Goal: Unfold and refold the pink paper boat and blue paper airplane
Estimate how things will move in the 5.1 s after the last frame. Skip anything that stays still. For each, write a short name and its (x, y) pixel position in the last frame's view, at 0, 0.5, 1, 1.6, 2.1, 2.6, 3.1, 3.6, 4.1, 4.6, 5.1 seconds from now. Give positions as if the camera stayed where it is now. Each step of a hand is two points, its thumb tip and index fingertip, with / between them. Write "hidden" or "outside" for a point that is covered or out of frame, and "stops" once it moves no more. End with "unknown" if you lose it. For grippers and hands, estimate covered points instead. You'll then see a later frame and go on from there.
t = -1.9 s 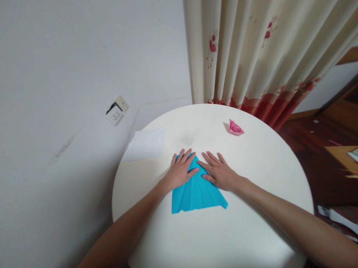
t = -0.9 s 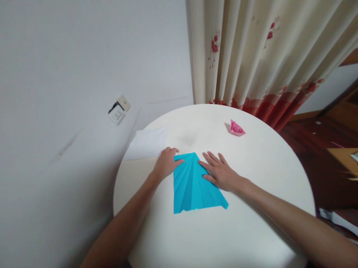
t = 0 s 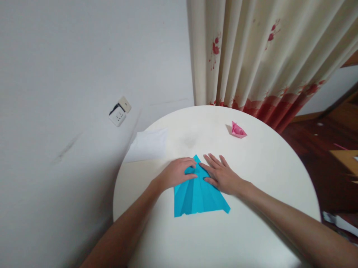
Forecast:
left hand: (197, 177)/(197, 170) (194, 177)/(202, 170) (192, 178)/(199, 182) (190, 177)/(198, 182) (191, 176)/(199, 181) (191, 177)/(197, 181) (194, 171)/(197, 157) (193, 164)/(195, 155) (194, 167)/(196, 157) stops

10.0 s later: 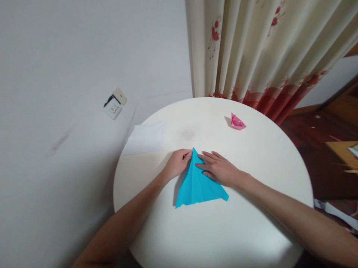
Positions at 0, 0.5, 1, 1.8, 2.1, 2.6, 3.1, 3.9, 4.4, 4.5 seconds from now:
left hand: (192, 153)/(197, 154) (193, 162)/(194, 150) (196, 183)/(195, 150) (194, 159)/(192, 145) (192, 189)/(193, 152) (195, 164)/(195, 150) (195, 171)/(197, 152) (196, 168)/(195, 149) (195, 171)/(197, 151) (195, 172)/(197, 152)

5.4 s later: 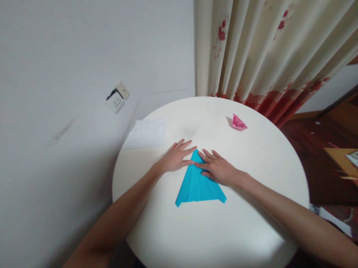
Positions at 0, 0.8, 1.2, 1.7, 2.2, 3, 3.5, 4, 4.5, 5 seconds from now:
blue paper airplane: (198, 182) (198, 182) (198, 182) (199, 182) (200, 183) (200, 188) (204, 190) (204, 177) (201, 180) (199, 182)
left hand: (194, 162)/(197, 148) (190, 195)/(196, 155) (197, 181)/(196, 149) (195, 173)/(199, 155) (196, 159)/(195, 153) (200, 173)/(205, 156) (201, 175)/(206, 153) (201, 160)/(197, 161) (200, 160)/(201, 163) (205, 154)/(205, 162)
right hand: (203, 174)/(194, 164) (202, 174)/(194, 163) (202, 174)/(194, 164) (201, 174)/(194, 162) (201, 173)/(195, 161) (207, 157)/(205, 152) (202, 164)/(203, 154) (205, 157)/(206, 145) (201, 158)/(205, 157) (202, 158)/(202, 149)

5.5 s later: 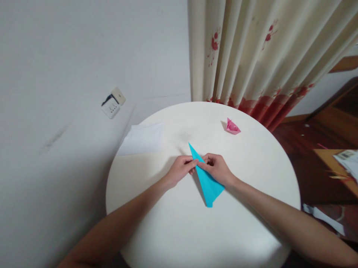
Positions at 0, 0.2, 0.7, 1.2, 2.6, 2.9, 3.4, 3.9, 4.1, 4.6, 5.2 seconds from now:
blue paper airplane: (206, 179) (209, 184) (208, 192) (211, 202) (203, 173) (196, 164) (203, 179) (204, 188) (204, 191) (203, 193) (192, 175)
left hand: (201, 160)/(198, 168) (198, 158)/(195, 166) (199, 158)/(198, 167) (191, 151)/(194, 154) (198, 157)/(193, 167) (189, 148)/(180, 159) (203, 163)/(196, 171) (201, 160)/(196, 170) (198, 157)/(196, 164) (198, 157)/(196, 165) (183, 145)/(183, 149)
right hand: (197, 163)/(202, 165) (197, 166)/(202, 168) (196, 171)/(200, 177) (195, 177)/(195, 183) (195, 177)/(198, 179) (199, 183)/(202, 185) (201, 166)/(205, 173) (199, 166)/(204, 175) (198, 170)/(203, 177) (197, 169)/(202, 177) (208, 183)/(213, 188)

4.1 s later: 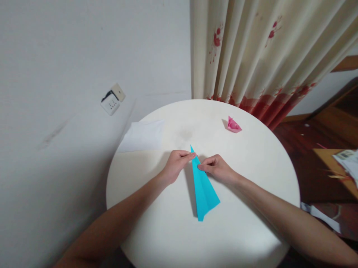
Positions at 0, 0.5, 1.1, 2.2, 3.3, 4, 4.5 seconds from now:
blue paper airplane: (203, 188) (202, 189) (191, 172) (208, 193) (210, 192) (212, 189) (208, 188)
left hand: (198, 154)/(196, 162) (198, 154)/(196, 162) (183, 142)/(182, 146) (194, 150)/(198, 152) (196, 153)/(197, 161) (198, 154)/(191, 164) (201, 159)/(194, 167)
right hand: (197, 167)/(203, 174) (196, 166)/(202, 174) (207, 180)/(212, 185) (199, 167)/(206, 174) (197, 167)/(203, 173) (196, 171)/(206, 175) (196, 170)/(203, 175)

